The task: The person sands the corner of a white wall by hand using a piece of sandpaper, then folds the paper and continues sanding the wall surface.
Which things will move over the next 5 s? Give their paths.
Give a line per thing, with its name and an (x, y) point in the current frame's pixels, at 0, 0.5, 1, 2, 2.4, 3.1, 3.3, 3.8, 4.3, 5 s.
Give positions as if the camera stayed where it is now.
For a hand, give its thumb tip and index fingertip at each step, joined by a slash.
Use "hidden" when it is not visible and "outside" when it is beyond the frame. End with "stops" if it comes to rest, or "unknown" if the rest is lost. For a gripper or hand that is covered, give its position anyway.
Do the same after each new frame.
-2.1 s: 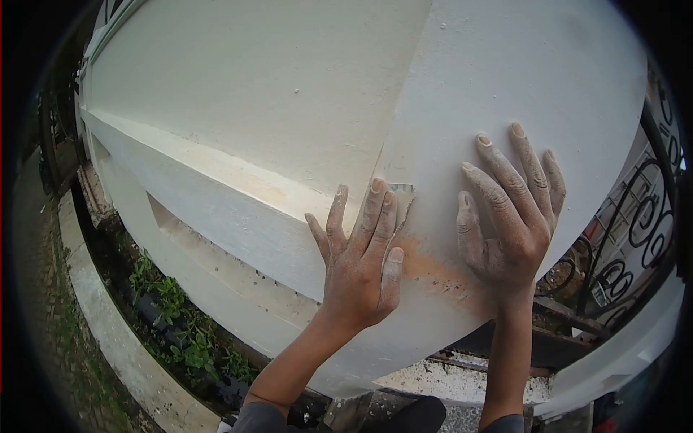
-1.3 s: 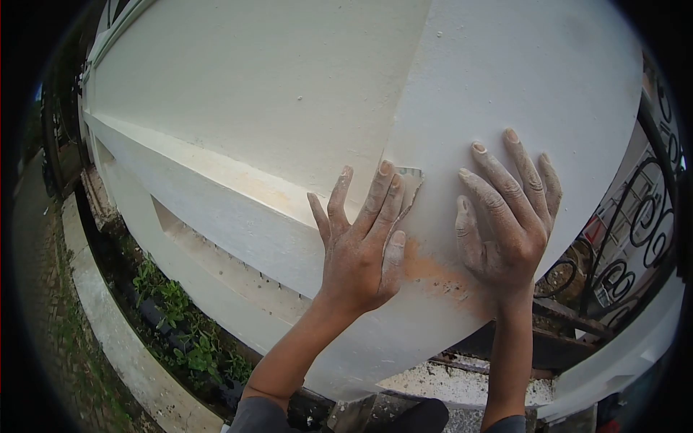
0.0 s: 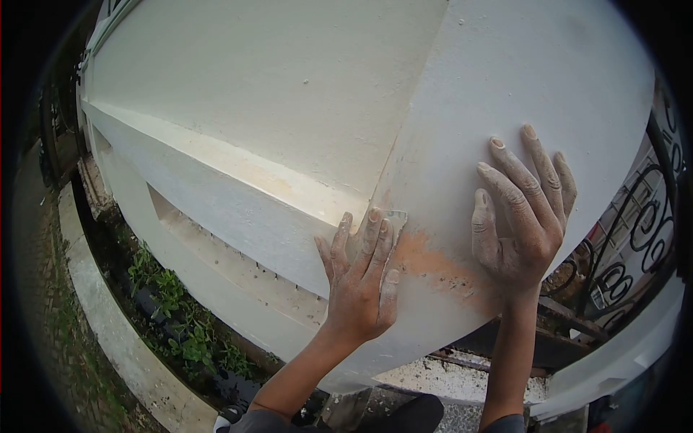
piece of sandpaper: (393, 227) (390, 186) (381, 189) (390, 187) (401, 181) (403, 188) (406, 184) (412, 174) (405, 220) (418, 174)
left hand: (393, 277)/(387, 221) (389, 238)/(384, 174) (386, 238)/(375, 177) (395, 238)/(385, 178) (395, 240)/(389, 179) (390, 246)/(390, 184) unknown

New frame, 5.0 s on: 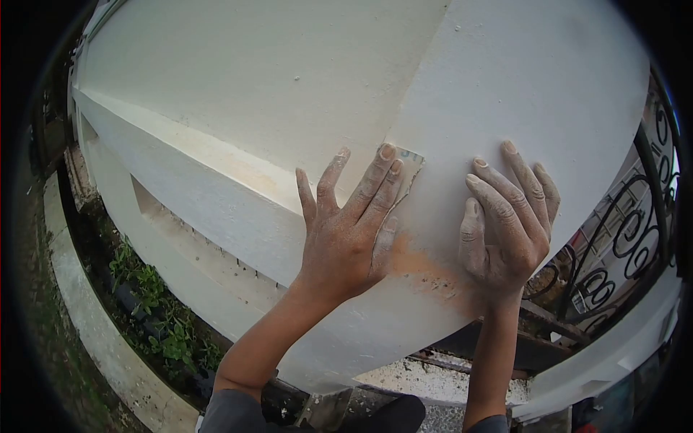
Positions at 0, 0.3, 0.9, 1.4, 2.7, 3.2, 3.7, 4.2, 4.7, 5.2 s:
piece of sandpaper: (404, 174) (414, 151) (368, 239) (394, 188) (408, 148) (364, 271) (354, 341) (348, 349) (294, 351) (304, 362)
left hand: (383, 228)/(398, 171) (386, 206)/(404, 146) (353, 268)/(365, 222) (376, 220)/(394, 165) (386, 205)/(407, 149) (346, 306)/(365, 267) (330, 350)/(348, 329) (332, 367)/(336, 356) (287, 361)/(291, 353) (297, 373)/(301, 366)
right hand: (474, 203)/(468, 190) (485, 206)/(471, 184) (488, 209)/(475, 186) (486, 210)/(476, 188) (487, 211)/(478, 190) (490, 210)/(481, 192) (367, 356)/(363, 329) (348, 363)/(349, 346) (313, 364)/(335, 318) (331, 375)/(344, 321)

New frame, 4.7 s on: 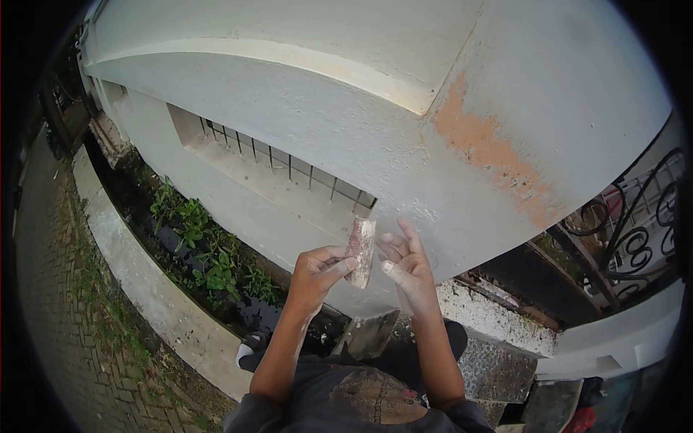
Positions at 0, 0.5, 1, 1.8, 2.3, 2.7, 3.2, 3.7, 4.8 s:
piece of sandpaper: (361, 253) (371, 266) (380, 278) (378, 252) (373, 264) (400, 282) (471, 271) (532, 189) (492, 39)
left hand: (353, 264)/(357, 256) (363, 278)/(367, 271) (376, 286)/(379, 279) (361, 253)/(368, 244) (360, 256)/(365, 254) (395, 280)/(394, 260) (372, 80)/(381, 52) (383, 64)/(385, 41) (431, 137)/(417, 51)
right hand: (381, 267)/(403, 221) (404, 277)/(413, 222) (386, 283)/(383, 264) (396, 294)/(435, 252) (403, 305)/(424, 257) (408, 290)/(415, 254) (468, 276)/(476, 272) (525, 208)/(523, 195) (488, 86)/(468, 58)

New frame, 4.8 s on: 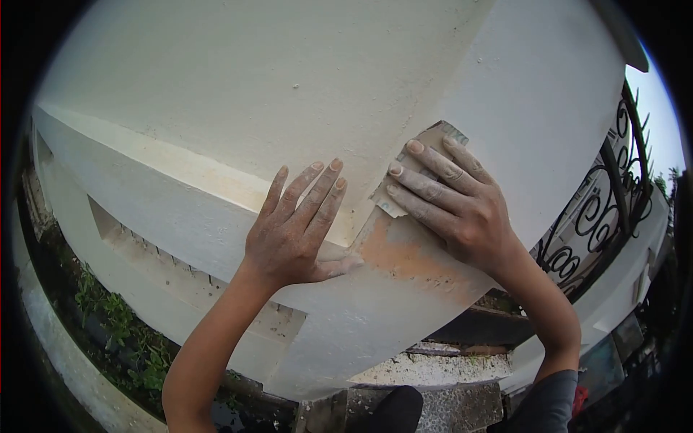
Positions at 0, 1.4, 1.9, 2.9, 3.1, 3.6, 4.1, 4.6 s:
piece of sandpaper: (420, 168) (393, 212) (438, 150) (400, 193) (452, 124) (386, 218) (442, 124) (373, 224)
left hand: (357, 263)/(343, 184) (356, 276)/(348, 187) (356, 275)/(347, 190) (356, 276)/(349, 193) (358, 275)/(347, 197) (359, 277)/(345, 194) (356, 279)/(336, 185) (358, 283)/(333, 190)
right hand: (414, 219)/(396, 193) (395, 254)/(381, 233) (429, 199)/(412, 175) (397, 241)/(383, 221) (445, 172)/(432, 144) (387, 260)/(370, 242) (436, 169)/(418, 145) (367, 266)/(355, 251)

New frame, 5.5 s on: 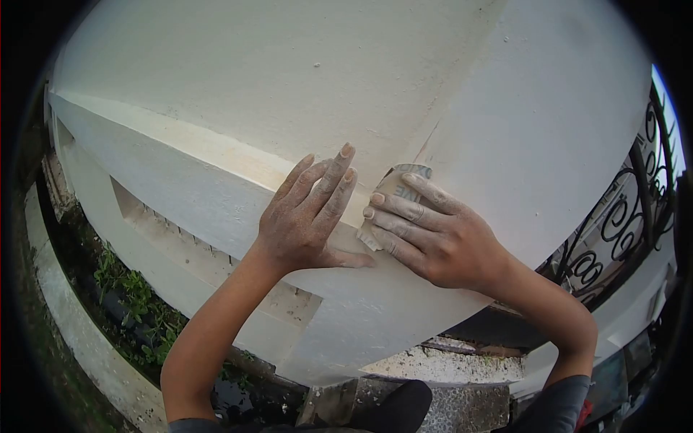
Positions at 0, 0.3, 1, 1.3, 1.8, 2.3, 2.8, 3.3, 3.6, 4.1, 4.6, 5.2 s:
piece of sandpaper: (394, 205) (406, 186) (389, 227) (387, 228) (474, 92) (380, 236) (472, 129) (395, 231) (405, 216) (458, 137) (434, 171) (487, 108)
left hand: (375, 266)/(356, 169) (374, 266)/(357, 169) (373, 265)/(362, 173) (370, 267)/(359, 174) (374, 269)/(356, 170) (372, 269)/(358, 173) (369, 273)/(362, 177) (372, 273)/(362, 183) (370, 270)/(363, 180) (371, 266)/(364, 182) (373, 267)/(366, 183) (374, 266)/(368, 187)
right hand: (395, 248)/(380, 236) (404, 227)/(396, 221) (393, 263)/(385, 251) (387, 268)/(380, 258) (451, 149)/(447, 135) (386, 263)/(376, 253) (448, 185)/(443, 167) (405, 267)/(400, 257) (404, 253)/(408, 245) (451, 178)/(453, 170) (428, 209)/(435, 205) (465, 157)/(469, 151)

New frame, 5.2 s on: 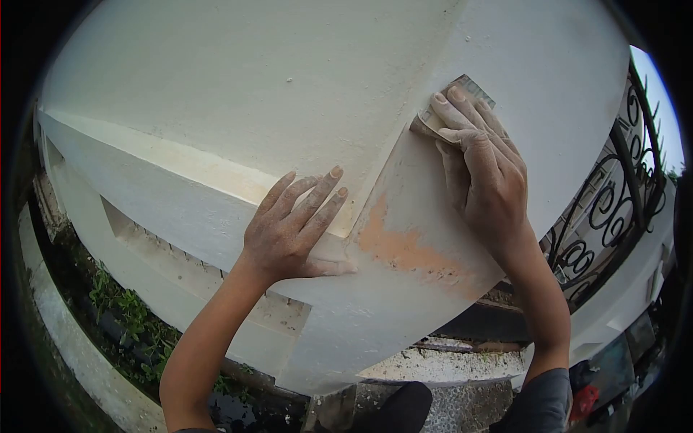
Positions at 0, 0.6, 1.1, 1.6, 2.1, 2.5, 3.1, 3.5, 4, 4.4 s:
piece of sandpaper: (452, 108) (371, 237) (443, 89) (375, 210) (374, 226) (430, 136) (356, 256) (359, 257) (448, 126) (449, 134)
right hand: (433, 158)/(436, 152) (376, 269)/(379, 261) (435, 127)/(435, 110) (378, 242)/(380, 239) (402, 207)/(407, 199) (417, 176)/(424, 169) (370, 264)/(375, 257) (366, 282)/(367, 275) (414, 192)/(421, 184) (409, 200)/(409, 188)

